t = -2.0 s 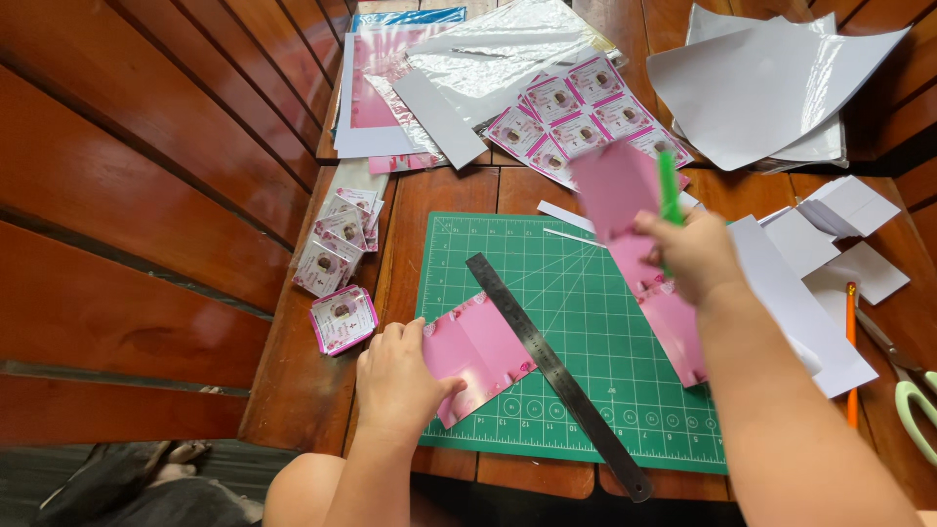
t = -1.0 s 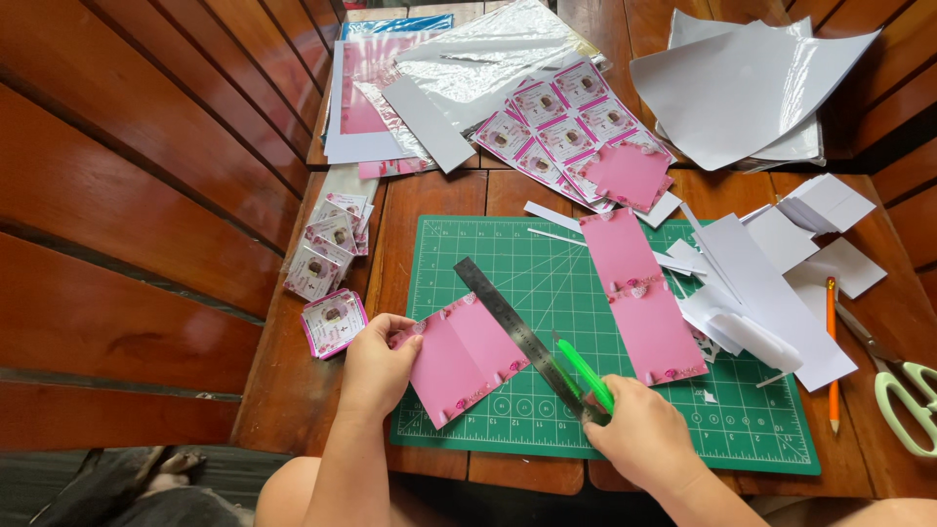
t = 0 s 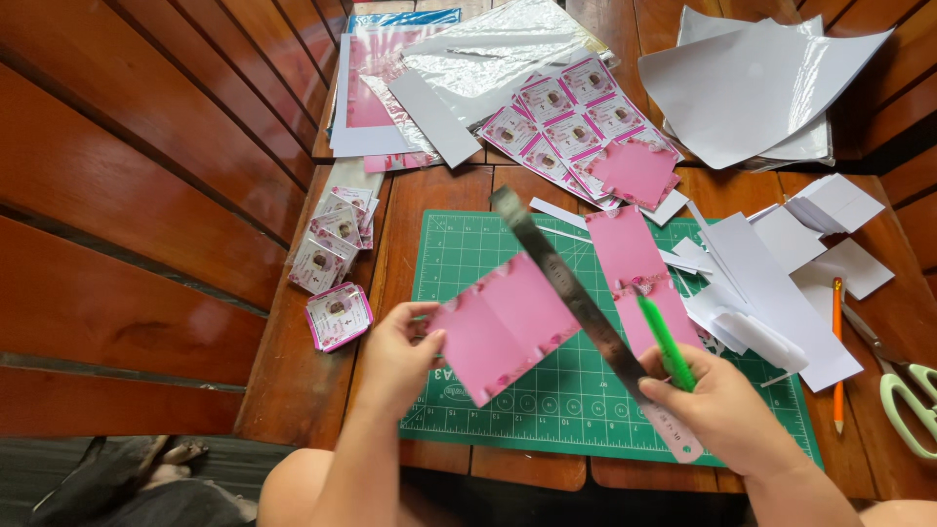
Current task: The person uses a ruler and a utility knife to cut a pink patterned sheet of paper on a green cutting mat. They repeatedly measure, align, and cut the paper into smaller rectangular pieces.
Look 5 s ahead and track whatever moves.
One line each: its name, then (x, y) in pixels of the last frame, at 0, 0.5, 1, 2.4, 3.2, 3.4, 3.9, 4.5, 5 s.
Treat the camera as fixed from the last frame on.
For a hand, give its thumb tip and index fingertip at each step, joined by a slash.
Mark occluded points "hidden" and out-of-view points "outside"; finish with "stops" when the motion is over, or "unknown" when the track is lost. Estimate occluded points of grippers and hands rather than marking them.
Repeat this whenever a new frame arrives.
steel ruler: (593, 322) (547, 361) (544, 367) stops
green utility knife: (663, 340) (603, 363) (595, 364) (583, 367) (585, 367) (592, 374) stops
pink patterned paper card: (502, 328) (527, 317) (525, 315) stops
left hand: (443, 334)/(440, 310) (501, 324)/(479, 292) (534, 388)/(486, 295) (535, 359)/(492, 299) stops
right hand: (634, 390)/(630, 384) (591, 404)/(584, 393) (586, 403)/(572, 381) (587, 403)/(565, 387) (587, 404)/(566, 388) (597, 412)/(575, 399) stops

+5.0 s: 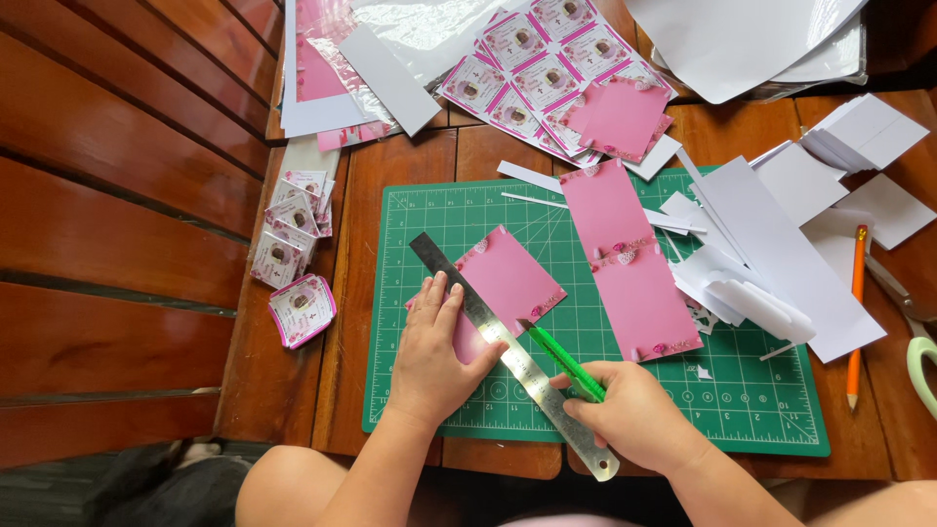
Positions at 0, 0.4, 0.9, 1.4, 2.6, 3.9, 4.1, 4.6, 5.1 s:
green utility knife: (564, 360) (565, 361) (564, 362) (571, 362) (469, 289) (467, 307) (476, 317) (514, 362) (547, 377)
pink patterned paper card: (490, 293) (490, 293) (489, 294) (490, 292) (503, 274) (499, 280) (496, 283) (495, 290) (494, 292)
right hand: (572, 407)/(550, 393) (571, 407)/(550, 394) (571, 405)/(550, 393) (574, 406)/(554, 396) (486, 312)/(467, 272) (485, 317)/(467, 288) (496, 333)/(475, 303) (531, 372)/(511, 340) (574, 404)/(551, 366)

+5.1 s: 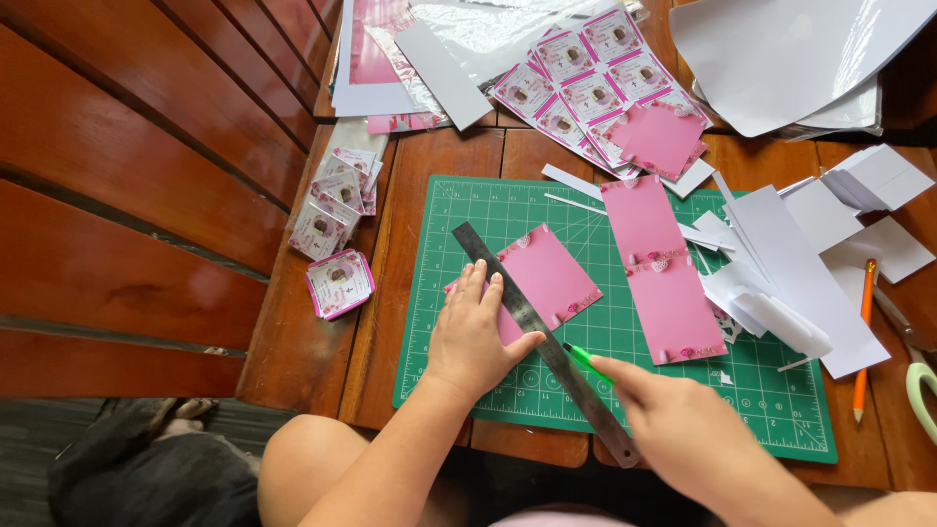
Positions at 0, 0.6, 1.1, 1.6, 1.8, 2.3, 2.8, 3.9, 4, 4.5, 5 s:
steel ruler: (543, 343) (548, 346) (548, 346) (548, 346) (548, 346) (548, 346) (548, 346) (536, 371) (535, 371) (535, 372) (544, 382)
green utility knife: (591, 365) (590, 269) (585, 258) (628, 270) (637, 285) (586, 304) (597, 294) (674, 243) (674, 237) (699, 220) (611, 299)
long pink patterned paper strip: (660, 266) (660, 266) (660, 266) (660, 266) (660, 266) (660, 266) (660, 266) (655, 267) (653, 266) (670, 266) (509, 286)
pink patterned paper card: (524, 288) (510, 315) (511, 316) (505, 334) (515, 341) (491, 342) (566, 324) (715, 139) stops
pink patterned paper card: hidden (559, 274) (555, 272) (578, 272) (586, 286) (548, 298) (551, 310) (658, 120) stops
left hand: (541, 339)/(496, 274) (500, 335)/(449, 281) (494, 326)/(449, 289) (501, 334)/(451, 300) (498, 337)/(454, 307) (420, 305)/(410, 314) (496, 288)/(468, 279) (530, 353)/(521, 314) (528, 350)/(520, 311) (514, 321)/(503, 296) (470, 297)/(449, 249)
right hand: (621, 390)/(594, 356) (571, 313)/(607, 278) (568, 323)/(604, 282) (596, 308)/(611, 305) (602, 321)/(614, 320) (560, 333)/(556, 324) (565, 325)/(569, 318) (632, 293)/(710, 227) (633, 295)/(713, 233) (695, 263)/(699, 259) (596, 318)/(607, 284)

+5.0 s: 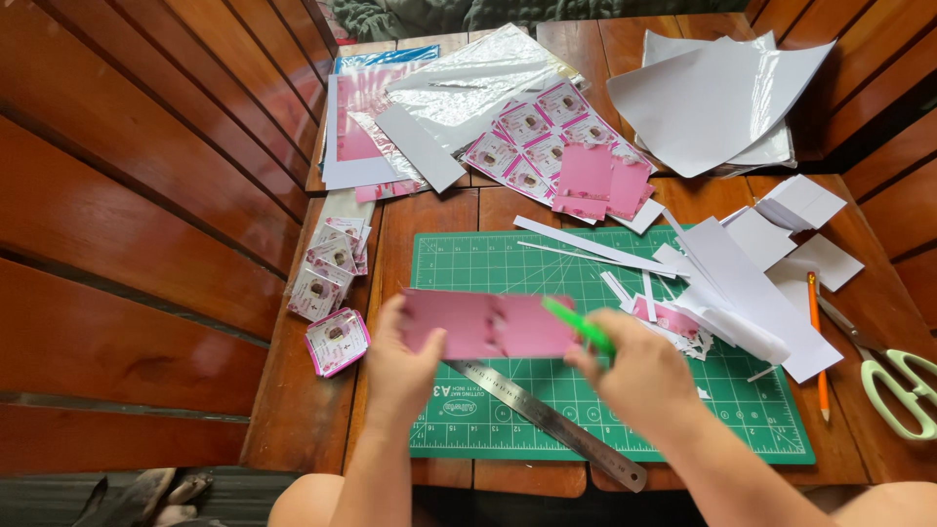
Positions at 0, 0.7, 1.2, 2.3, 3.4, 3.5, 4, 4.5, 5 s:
steel ruler: (530, 410) (522, 406) (651, 345) (550, 358) (541, 376) stops
green utility knife: (580, 326) (569, 416) (719, 348) (615, 374) (587, 384) stops
long pink patterned paper strip: (490, 325) (424, 314) (490, 313) (508, 321) (512, 318) stops
left hand: (455, 337)/(433, 296) (361, 355)/(310, 320) (446, 372)/(384, 338) (496, 343)/(473, 308) (521, 360)/(493, 320) stops
right hand: (569, 345)/(576, 314) (586, 449)/(605, 445) (711, 388)/(710, 393) (607, 414)/(600, 404) (592, 418)/(569, 398) stops

